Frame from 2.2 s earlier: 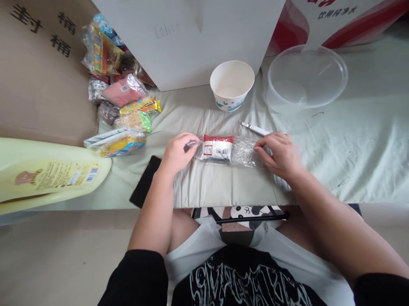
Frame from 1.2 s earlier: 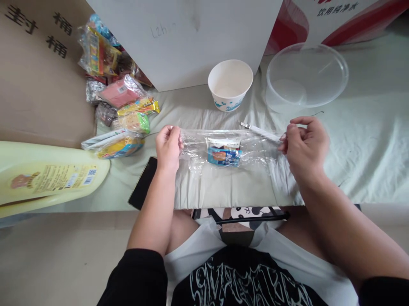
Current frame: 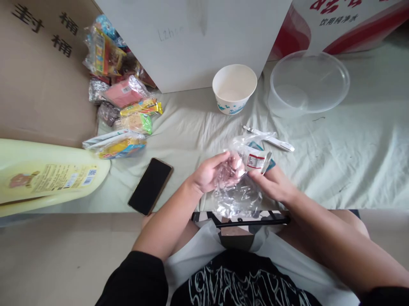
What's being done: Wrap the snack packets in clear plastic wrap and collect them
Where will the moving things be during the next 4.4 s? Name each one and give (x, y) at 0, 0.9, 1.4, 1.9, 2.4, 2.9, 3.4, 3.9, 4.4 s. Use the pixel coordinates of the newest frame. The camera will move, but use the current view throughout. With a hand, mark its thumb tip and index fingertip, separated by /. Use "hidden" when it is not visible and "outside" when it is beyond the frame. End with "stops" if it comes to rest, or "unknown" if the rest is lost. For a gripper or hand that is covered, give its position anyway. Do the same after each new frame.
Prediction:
red-white and blue snack packet pair: (258, 159) (293, 90) stops
clear plastic wrap sheet: (235, 183) (218, 157) (228, 154) (242, 148) (226, 158) (232, 137) (227, 132) (229, 149) (235, 162)
left hand: (235, 152)/(232, 170) (209, 143)/(208, 167) (183, 125)/(194, 144) (200, 143)/(203, 151) (194, 143)/(192, 146) (199, 143)/(204, 146) (182, 151)/(191, 152) (174, 139)/(182, 152) (205, 146)/(207, 139)
right hand: (245, 172)/(243, 167) (255, 155)/(263, 130) (263, 144)/(268, 158) (305, 128)/(300, 146) (264, 156)/(262, 132) (283, 137)/(283, 137) (293, 130)/(294, 134) (284, 140)/(293, 131) (311, 130)/(324, 121)

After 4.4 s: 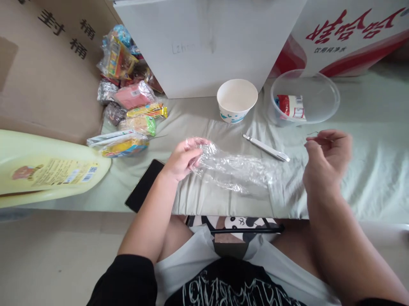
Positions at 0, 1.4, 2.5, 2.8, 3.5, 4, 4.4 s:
clear plastic wrap sheet: (235, 168) (247, 161) (248, 180) (249, 177) (240, 178) (238, 169) (242, 170)
left hand: (208, 151)/(209, 145) (239, 166)/(236, 170) (235, 187)/(236, 192) (238, 177)/(235, 184) (230, 166)/(235, 169) (226, 159)/(214, 161) (234, 166)/(234, 156)
right hand: (305, 143)/(317, 136) (253, 156)/(260, 148) (251, 167)/(244, 153) (251, 166)/(248, 149) (256, 166)/(258, 171) (254, 163)/(254, 158) (248, 165)/(249, 172)

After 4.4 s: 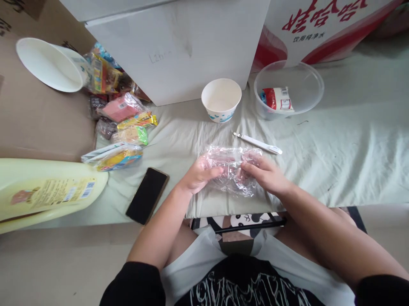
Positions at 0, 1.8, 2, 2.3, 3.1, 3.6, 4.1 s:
yellow and blue snack packet pair: (120, 159) (120, 159) (120, 159) (120, 159) (234, 152) (265, 149) (209, 156)
clear plastic wrap sheet: (120, 159) (120, 159) (120, 159) (120, 159) (234, 152) (266, 146) (209, 154)
white snack packet with orange sticks picture: (104, 153) (104, 153) (104, 153) (104, 153) (212, 146) (198, 143) (167, 143)
left hand: (222, 167)/(224, 156) (202, 166)/(205, 167) (201, 166)/(201, 171) (195, 168)/(201, 171) (200, 161)/(208, 161) (207, 146)/(202, 142) (219, 159)/(217, 145)
right hand: (238, 163)/(241, 170) (204, 87)/(216, 88) unknown

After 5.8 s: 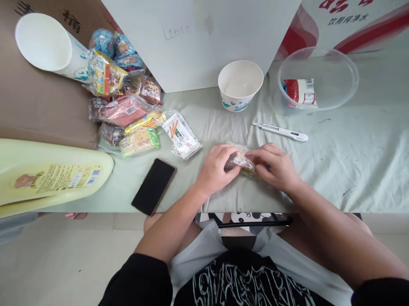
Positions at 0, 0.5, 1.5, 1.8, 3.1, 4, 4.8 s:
yellow and blue snack packet pair: (242, 161) (242, 158) (244, 149) (247, 140) (246, 148) (247, 152) (238, 150)
clear plastic wrap sheet: (240, 158) (227, 157) (242, 149) (245, 141) (243, 149) (243, 151) (239, 151)
left hand: (237, 164)/(239, 154) (209, 149)/(201, 147) (217, 147)/(210, 152) (208, 141)/(206, 144) (207, 149)/(201, 153) (195, 136)/(193, 143) (202, 144)/(198, 148)
right hand: (259, 161)/(245, 156) (253, 161)/(248, 160) (278, 145)/(278, 144) (288, 133)/(296, 139) (285, 145)/(292, 143) (297, 137)/(308, 138) (285, 144)/(294, 131)

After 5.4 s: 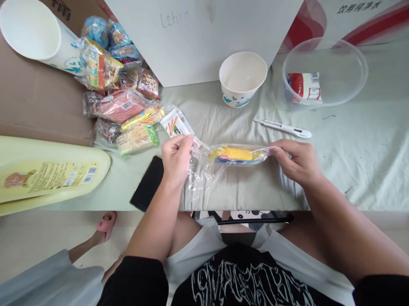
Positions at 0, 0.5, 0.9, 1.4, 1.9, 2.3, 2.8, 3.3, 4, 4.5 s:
yellow and blue snack packet pair: (235, 155) (236, 150) (240, 153) (232, 147) (238, 162) (242, 159) (257, 146) (249, 165) (262, 161) (278, 155)
clear plastic wrap sheet: (220, 162) (229, 157) (235, 166) (232, 155) (235, 175) (230, 158) (240, 141) (241, 158) (230, 149) (214, 149)
right hand: (270, 149)/(264, 154) (243, 172)/(235, 169) (239, 174)/(234, 167) (247, 181)/(254, 189) (247, 168)/(233, 155) (241, 168)/(245, 142) (249, 163)/(254, 134) (259, 156)/(231, 159) (268, 146)/(242, 141) (301, 139)/(255, 131)

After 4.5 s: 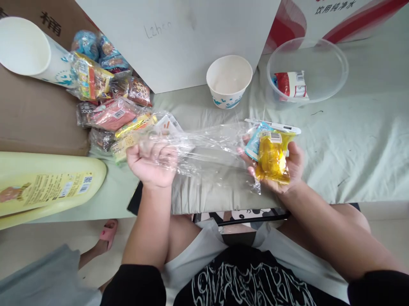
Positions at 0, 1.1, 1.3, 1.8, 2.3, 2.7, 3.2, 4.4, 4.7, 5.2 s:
yellow and blue snack packet pair: (270, 153) (295, 73) stops
clear plastic wrap sheet: (206, 151) (219, 156) (193, 141) (235, 163) (300, 226) (264, 178) (270, 166) (242, 160) (237, 158) (231, 154)
left hand: (139, 135)/(143, 158) (173, 152)/(169, 165) (182, 157)/(182, 165) (183, 152)/(184, 164) (242, 252)/(265, 218) (225, 160)/(226, 163) (201, 179)/(197, 171) (205, 151)/(205, 152) (199, 148)/(193, 148) (200, 154)/(197, 147)
right hand: (286, 137)/(245, 131) (300, 108)/(307, 59) (227, 195)/(225, 164) (281, 182)/(280, 187) (338, 201)/(340, 206) (300, 168)/(302, 171) (305, 163)/(317, 165) (287, 153)/(289, 146) (285, 151)/(286, 143) (230, 197)/(225, 176)

